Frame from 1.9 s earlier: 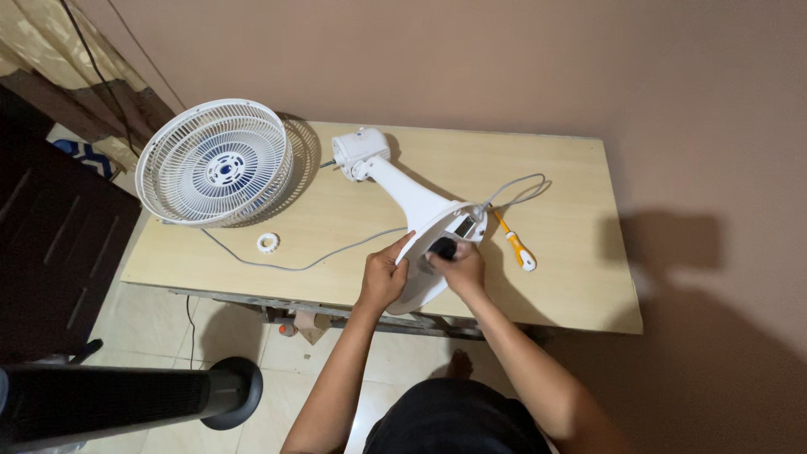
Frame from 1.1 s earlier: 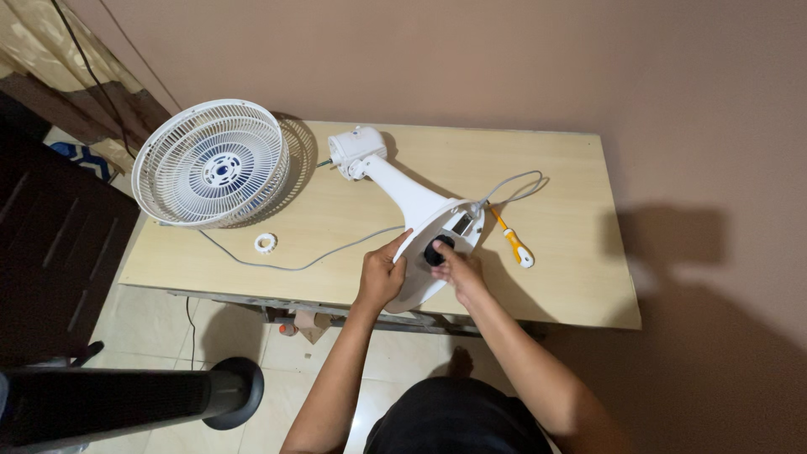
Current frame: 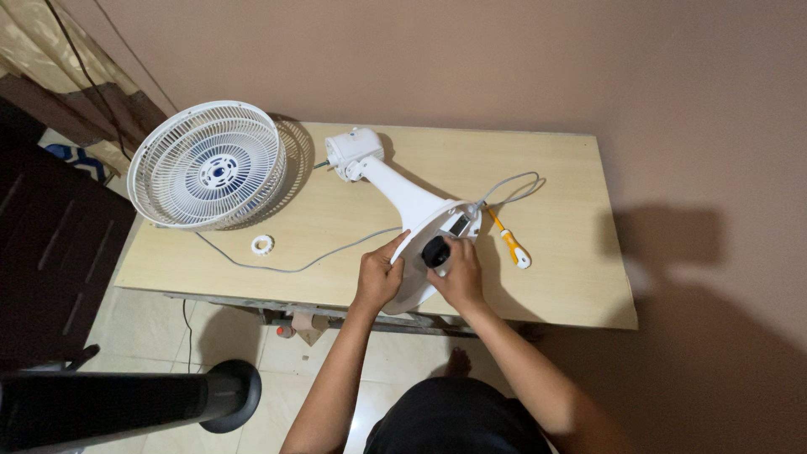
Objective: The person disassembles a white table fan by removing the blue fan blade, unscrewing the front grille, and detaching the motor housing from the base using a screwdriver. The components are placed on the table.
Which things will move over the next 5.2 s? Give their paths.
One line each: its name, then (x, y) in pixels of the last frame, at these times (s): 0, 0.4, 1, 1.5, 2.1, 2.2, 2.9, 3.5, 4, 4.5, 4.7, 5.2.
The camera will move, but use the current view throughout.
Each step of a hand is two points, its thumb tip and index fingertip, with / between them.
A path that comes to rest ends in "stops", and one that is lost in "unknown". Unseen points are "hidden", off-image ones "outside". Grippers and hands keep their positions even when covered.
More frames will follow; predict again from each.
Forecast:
black plastic locking ring: (436, 251) (457, 258) (514, 248) (561, 275) (555, 275) (552, 272) (559, 273) stops
left hand: (399, 258)/(409, 231) (400, 258)/(409, 231) (394, 259)/(404, 231) (395, 260)/(405, 233) (396, 264)/(405, 236) (396, 265)/(406, 237) (398, 271)/(411, 239) (392, 253)/(397, 232) (369, 178)/(380, 181) (368, 171)/(376, 170) (368, 169)/(376, 172) (377, 142)/(374, 140)
right hand: (432, 268)/(448, 240) (441, 268)/(467, 244) (500, 259)/(533, 234) (542, 280)/(575, 268) (541, 272)/(576, 266) (533, 262)/(555, 256) (474, 220)/(466, 214) (473, 226)/(466, 220) (474, 220)/(468, 212) (466, 226)/(464, 206) (465, 225)/(463, 205) (484, 233)/(486, 208)

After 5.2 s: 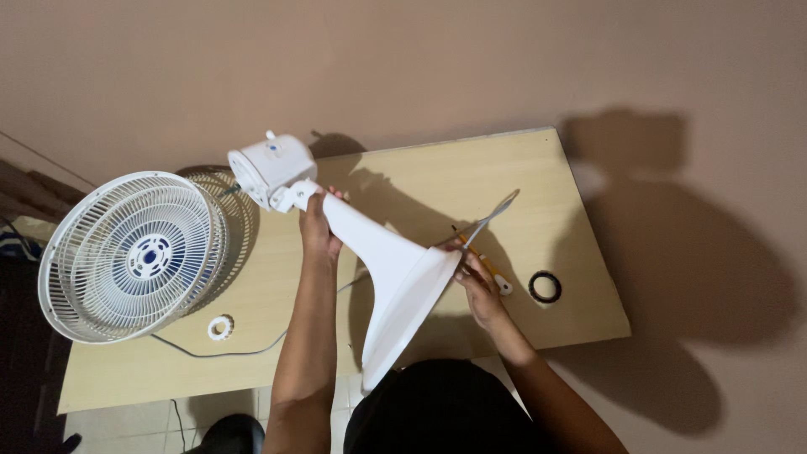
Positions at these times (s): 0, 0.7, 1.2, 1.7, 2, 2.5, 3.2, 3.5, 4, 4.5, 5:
white fan neck with motor housing: (343, 221) (345, 230) (338, 232) (345, 221) (368, 220) (384, 232) (388, 235) stops
round white fan base: (409, 318) (421, 332) (428, 315) (416, 283) (404, 287) (386, 292) stops
left hand: (323, 194)/(320, 189) (327, 192)/(309, 189) (333, 213)/(319, 212) (361, 203)/(355, 197) (383, 202)/(379, 196) (391, 219)/(390, 211) (413, 319)/(355, 268) (417, 323)/(364, 274) stops
right hand: (459, 275)/(456, 244) (479, 226)/(456, 250) (448, 193)/(429, 200) (448, 201)/(440, 201) (421, 238)/(420, 219) (392, 253)/(396, 230) (367, 231)/(375, 212) (373, 225)/(378, 209) stops

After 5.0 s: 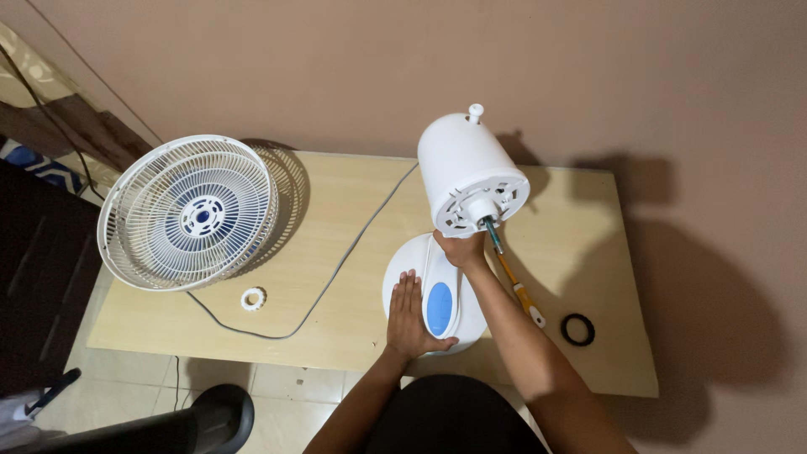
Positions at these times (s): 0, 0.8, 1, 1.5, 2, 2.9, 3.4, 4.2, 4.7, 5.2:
white fan neck with motor housing: (453, 240) (452, 239) (452, 243) (453, 239) (453, 239) (450, 239) (437, 240) (430, 225) (440, 196) (443, 190)
round white fan base: (435, 295) (435, 294) (435, 296) (437, 296) (436, 292) (435, 293) (433, 295) (443, 288) (445, 287) (441, 280)
left hand: (458, 338)/(414, 279) (456, 339)/(414, 278) (456, 340)/(414, 279) (457, 339)/(418, 279) (455, 337)/(418, 277) (481, 244)/(456, 201) (464, 230)/(460, 218) (451, 204)/(447, 200) (458, 174)/(456, 171) (465, 178)/(463, 184)
right hand: (437, 228)/(443, 216) (437, 228)/(443, 215) (436, 233)/(441, 221) (437, 227)/(441, 215) (440, 229)/(445, 218) (461, 262)/(460, 241) (464, 265)/(459, 244) (464, 265)/(462, 241) (467, 264)/(466, 241) (470, 230)/(473, 222)

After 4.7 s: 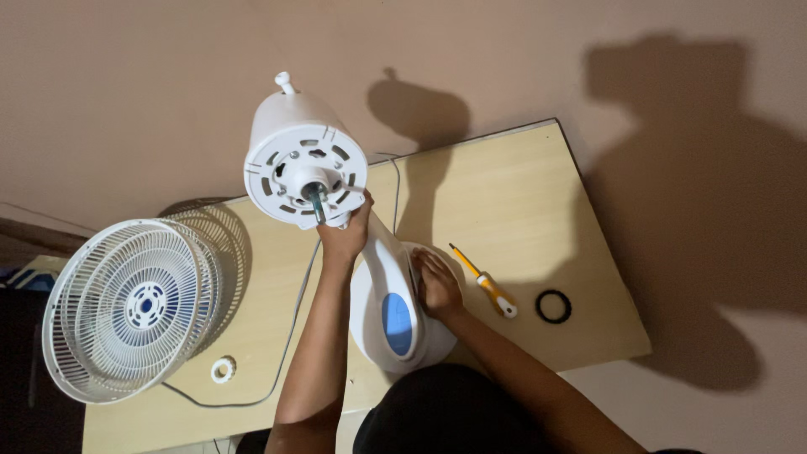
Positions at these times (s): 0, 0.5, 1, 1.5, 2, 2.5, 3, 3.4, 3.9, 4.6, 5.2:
white fan neck with motor housing: (357, 227) (346, 225) (330, 241) (328, 245) (331, 245) (337, 245) (324, 250) (322, 257) (323, 262) (236, 307) (194, 331)
round white fan base: (407, 308) (410, 297) (421, 294) (422, 295) (423, 297) (419, 295) (424, 292) (420, 291) (419, 287) (418, 283) (409, 283)
left hand: (367, 201)/(365, 198) (365, 206)/(364, 213) (352, 233)/(347, 219) (352, 238)/(341, 221) (356, 240)/(346, 222) (366, 240)/(355, 226) (351, 245)/(341, 227) (346, 254)/(336, 230) (353, 255)/(343, 239) (261, 303)/(243, 280) (193, 333)/(171, 309)
right hand: (423, 277)/(415, 256) (422, 241)/(424, 231) (419, 226)/(417, 228) (420, 226)/(419, 231) (424, 227)/(422, 232) (421, 226)/(421, 234) (414, 220)/(433, 234) (417, 213)/(427, 232) (415, 228)/(418, 230) (411, 234)/(417, 222) (413, 233)/(415, 221)

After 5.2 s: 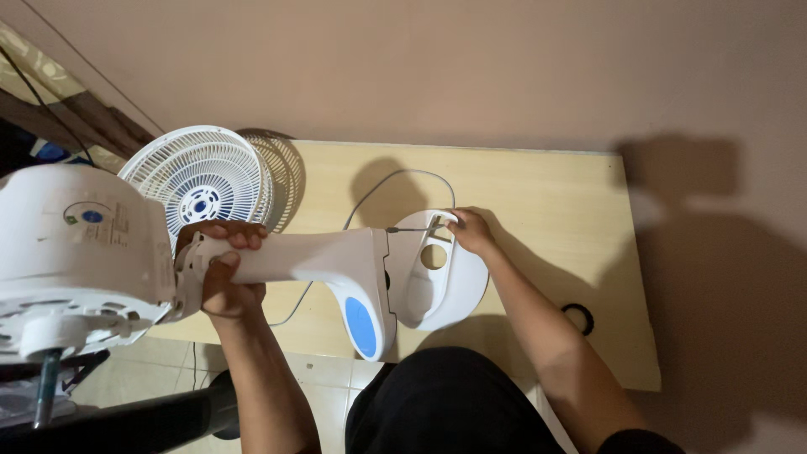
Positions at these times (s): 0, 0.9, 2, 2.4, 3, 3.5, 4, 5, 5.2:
white fan neck with motor housing: (233, 259) (286, 245) (391, 229) (394, 251) (393, 245) (393, 251) (388, 250) (392, 245) (392, 244)
left hand: (232, 260)/(218, 232) (266, 228)/(258, 223) (424, 235)/(426, 208) (452, 262)/(452, 232) (429, 266)/(441, 249) (435, 271)/(442, 256) (436, 276)/(448, 261) (443, 271)/(455, 255) (444, 270)/(456, 252)
right hand: (447, 223)/(451, 211) (446, 275)/(428, 260) (517, 254)/(498, 237) (563, 270)/(531, 247) (518, 285)/(507, 259) (517, 265)/(494, 263) (529, 255)/(489, 265) (491, 314)/(520, 236) (493, 302)/(518, 237)

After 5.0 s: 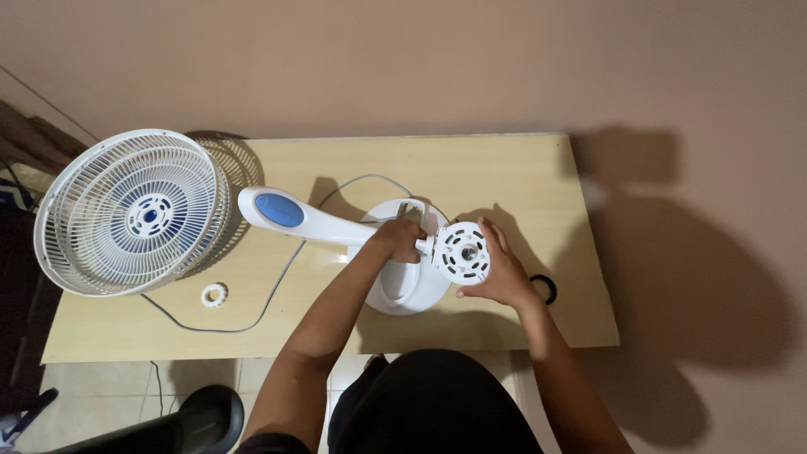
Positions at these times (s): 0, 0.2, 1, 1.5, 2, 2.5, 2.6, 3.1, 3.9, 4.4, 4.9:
white fan neck with motor housing: (361, 235) (360, 234) (369, 234) (371, 238) (387, 242) (392, 249) (392, 250) (391, 250) (375, 214) (352, 200) (354, 192)
round white fan base: (403, 260) (403, 260) (403, 260) (403, 260) (403, 260) (403, 260) (403, 260) (403, 260) (401, 253) (415, 242) (394, 240)
yellow and white screwdriver: (480, 255) (480, 255) (480, 255) (480, 255) hidden hidden hidden (525, 250) (489, 243) (439, 219) (417, 211)
left hand: (412, 259)/(423, 243) (412, 258)/(424, 240) (415, 252)/(424, 247) (414, 261)/(429, 248) (471, 303)/(479, 235) (482, 307)/(484, 238) (482, 308)/(486, 239) (483, 312)/(487, 239) (428, 311)/(474, 246) (387, 309)/(443, 247) (378, 304)/(435, 256)
right hand: (460, 295)/(484, 220) (460, 284)/(481, 220) (470, 299)/(493, 236) (466, 302)/(497, 237) (470, 309)/(503, 241) (505, 300)/(498, 272) (498, 288)/(498, 272) (520, 270)/(516, 262) (469, 267)/(468, 267) (418, 247)/(432, 242) (412, 244)/(419, 230)

